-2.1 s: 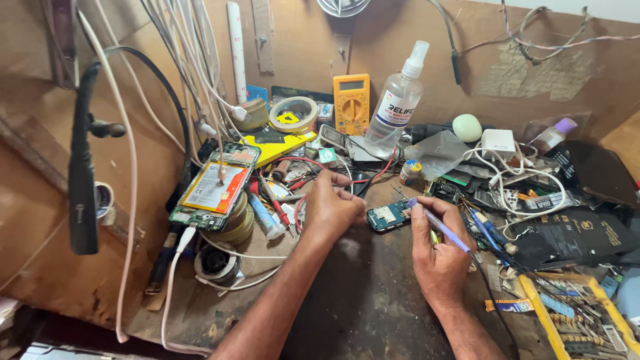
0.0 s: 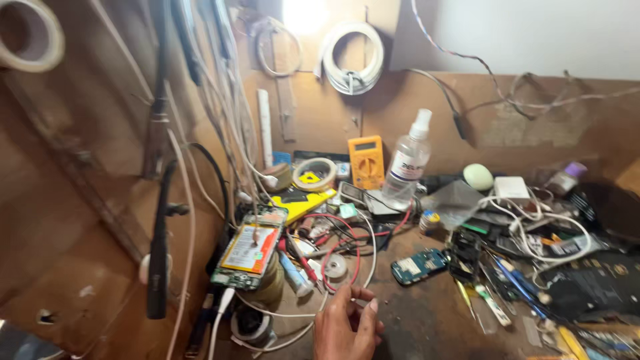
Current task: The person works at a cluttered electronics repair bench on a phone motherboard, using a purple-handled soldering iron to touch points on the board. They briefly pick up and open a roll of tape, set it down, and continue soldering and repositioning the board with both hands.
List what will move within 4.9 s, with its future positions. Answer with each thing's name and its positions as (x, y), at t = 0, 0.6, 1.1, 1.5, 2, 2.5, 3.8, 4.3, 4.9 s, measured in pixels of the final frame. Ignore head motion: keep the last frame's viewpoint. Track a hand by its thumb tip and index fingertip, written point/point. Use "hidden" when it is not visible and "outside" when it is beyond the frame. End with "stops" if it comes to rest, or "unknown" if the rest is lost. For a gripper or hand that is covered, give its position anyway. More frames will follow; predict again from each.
amber flux tub (red-label type): (279, 180) (279, 180) (279, 180) (279, 180) (279, 180) (279, 180) hidden (313, 191) (364, 279)
round lid with red label: (277, 170) (277, 170) (277, 170) (277, 170) (277, 170) (277, 170) hidden (315, 177) (383, 272)
left hand: (374, 305)/(372, 299) (339, 290)/(336, 283) (333, 199)/(321, 172) (356, 175)/(343, 136) (394, 237)/(375, 179) (291, 261)/(252, 221) (307, 249)/(286, 222) (303, 213)/(321, 208) (339, 250)/(374, 252)

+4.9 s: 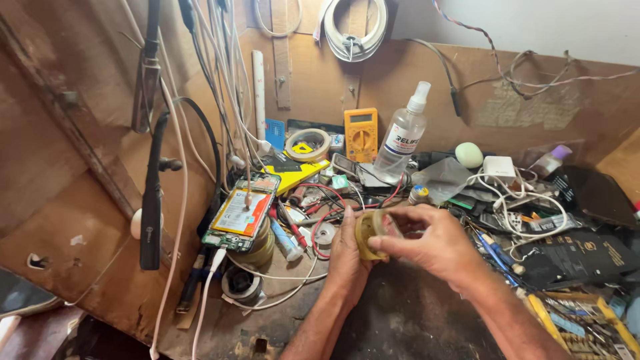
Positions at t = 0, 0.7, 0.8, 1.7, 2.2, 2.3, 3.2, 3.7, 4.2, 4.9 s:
amber flux tub (red-label type): (368, 236) (365, 231) (365, 232) (361, 235) (295, 136) (283, 133) (294, 139) (300, 145) stops
round lid with red label: (388, 230) (414, 207) (424, 208) (373, 231) (305, 129) (291, 126) (298, 128) (302, 137) stops
opened smartphone with orange battery: (243, 212) (243, 212) (243, 212) (243, 212) (243, 212) (243, 212) (243, 212) (257, 202) (256, 206) (251, 200)
left hand: (345, 210)/(378, 213) (332, 207)/(372, 203) (333, 206)/(373, 204) (337, 207)/(369, 216) (341, 201)/(346, 205) (337, 202)/(343, 211) (299, 202)/(289, 194) (261, 232)/(223, 211) (265, 233)/(213, 212) (258, 228)/(213, 203)
right hand: (381, 240)/(384, 216) (406, 227)/(413, 194) (414, 224)/(421, 192) (359, 260)/(357, 204) (291, 145)/(296, 106) (278, 142)/(281, 110) (288, 147)/(301, 136) (266, 180)/(275, 193) (265, 184)/(271, 192) (270, 174)/(271, 197)

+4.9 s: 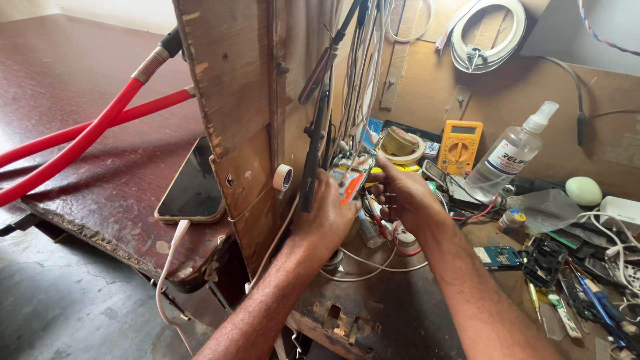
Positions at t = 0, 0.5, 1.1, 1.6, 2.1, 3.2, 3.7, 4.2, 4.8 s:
amber flux tub (blue-label type): hidden (364, 206) (374, 209) (418, 198) (458, 198) (474, 225) (462, 221) (466, 224) (467, 229)
round lid with blue and orange label: hidden hidden (376, 199) (423, 189) (464, 189) (478, 221) (468, 228) (471, 233) (471, 237)
opened smartphone with orange battery: (346, 182) (346, 178) (344, 186) (341, 210) (341, 213) (328, 212) stops
left hand: (360, 203)/(326, 174) (364, 194)/(328, 168) (357, 204)/(325, 176) (352, 230)/(324, 200) (353, 234)/(321, 192) (447, 195)/(484, 210) (443, 196)/(469, 213) (451, 200)/(472, 226) (451, 204)/(463, 222)
right hand: (378, 159)/(372, 181) (355, 223)/(352, 192) (370, 225)/(380, 188) (412, 212)/(425, 185) (452, 208)/(460, 185) (471, 241)/(486, 209) (453, 237)/(480, 206) (462, 240)/(473, 218) (466, 238)/(473, 221)

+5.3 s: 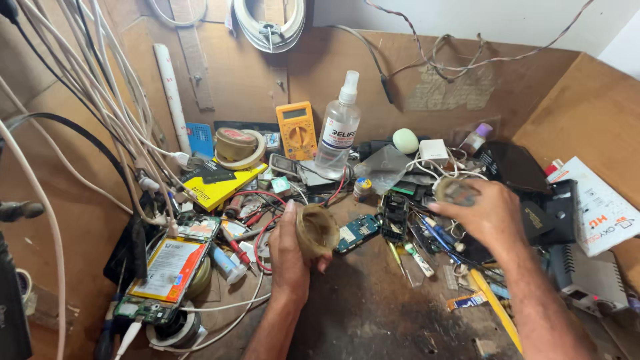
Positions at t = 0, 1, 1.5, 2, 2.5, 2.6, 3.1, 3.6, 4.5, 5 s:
amber flux tub (blue-label type): (316, 231) (298, 230) (301, 232) (304, 232) (349, 241) (385, 240) (455, 243) (443, 229) (406, 222) (363, 219)
round lid with blue and orange label: (456, 194) (472, 212) stops
blue screwdriver with taped handle: (436, 226) (436, 226) (496, 196) (478, 200) (479, 213) (485, 218) (531, 241) (581, 236) (477, 235) (484, 227)
left hand: (285, 205)/(321, 217) (264, 209)/(298, 212) (272, 210)/(308, 202) (274, 208)/(312, 208) (333, 202)/(371, 217) (368, 202)/(400, 220) (444, 205)/(465, 236) (432, 201)/(454, 199) (387, 200)/(412, 205) (341, 196)/(371, 203)
right hand: (430, 209)/(454, 186) (458, 244)/(468, 240) (503, 200)/(502, 189) (483, 198)/(488, 196) (490, 209)/(486, 202) (498, 214)/(493, 208) (540, 237)/(534, 229) (583, 230)/(583, 223) (471, 232)/(478, 220) (501, 227)/(494, 222)

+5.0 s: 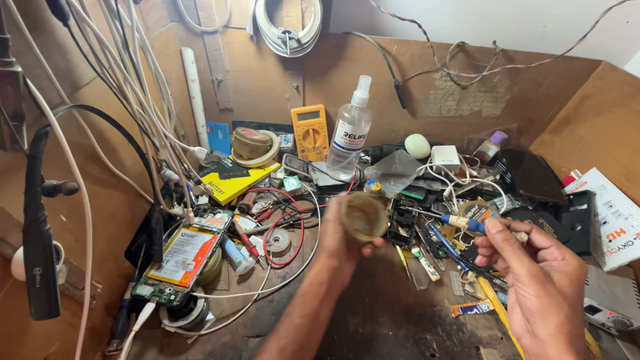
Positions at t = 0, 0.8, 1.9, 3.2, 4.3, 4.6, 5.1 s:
amber flux tub (blue-label type): (363, 217) (313, 243) (315, 247) (313, 248) (363, 244) (362, 244) (348, 247)
round lid with blue and orange label: (478, 216) (478, 216) (478, 216) (478, 216) (479, 217) (482, 204) (369, 245)
blue screwdriver with taped handle: (474, 225) (380, 238) (376, 242) (415, 231) (489, 212) (506, 208) (393, 243)
left hand: (342, 194)/(371, 202) (293, 216)/(321, 230) (296, 221)/(323, 236) (294, 222)/(321, 236) (341, 216)/(372, 227) (340, 219)/(370, 230) (333, 220)/(361, 234)
right hand: (497, 229)/(491, 224) (389, 237)/(389, 234) (378, 244)/(384, 236) (428, 247)/(432, 237) (456, 231)/(489, 222) (453, 221)/(477, 208) (354, 270)/(367, 220)

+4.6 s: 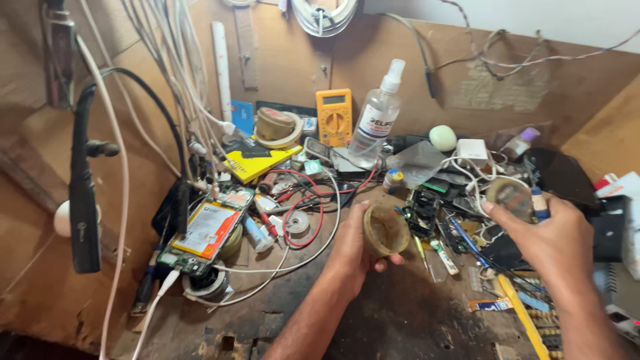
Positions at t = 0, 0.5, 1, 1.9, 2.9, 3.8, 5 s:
amber flux tub (blue-label type): (385, 230) (371, 232) (368, 236) (356, 232) (364, 235) (360, 238) (353, 235)
round lid with blue and orange label: (510, 200) (390, 233) (382, 235) (364, 218) (375, 229) (375, 232) (355, 221)
blue screwdriver with taped handle: (539, 204) (420, 231) (406, 237) (400, 244) (397, 224) (399, 224) (397, 266)
left hand: (365, 204)/(394, 217) (357, 204)/(385, 220) (352, 206)/(376, 231) (331, 202)/(367, 210) (351, 201)/(379, 232) (347, 201)/(368, 229) (334, 205)/(376, 222)
right hand: (480, 214)/(506, 203) (379, 253)/(394, 205) (369, 261)/(381, 206) (362, 254)/(371, 210) (379, 255)/(373, 202) (371, 264)/(374, 205) (367, 260)/(365, 218)

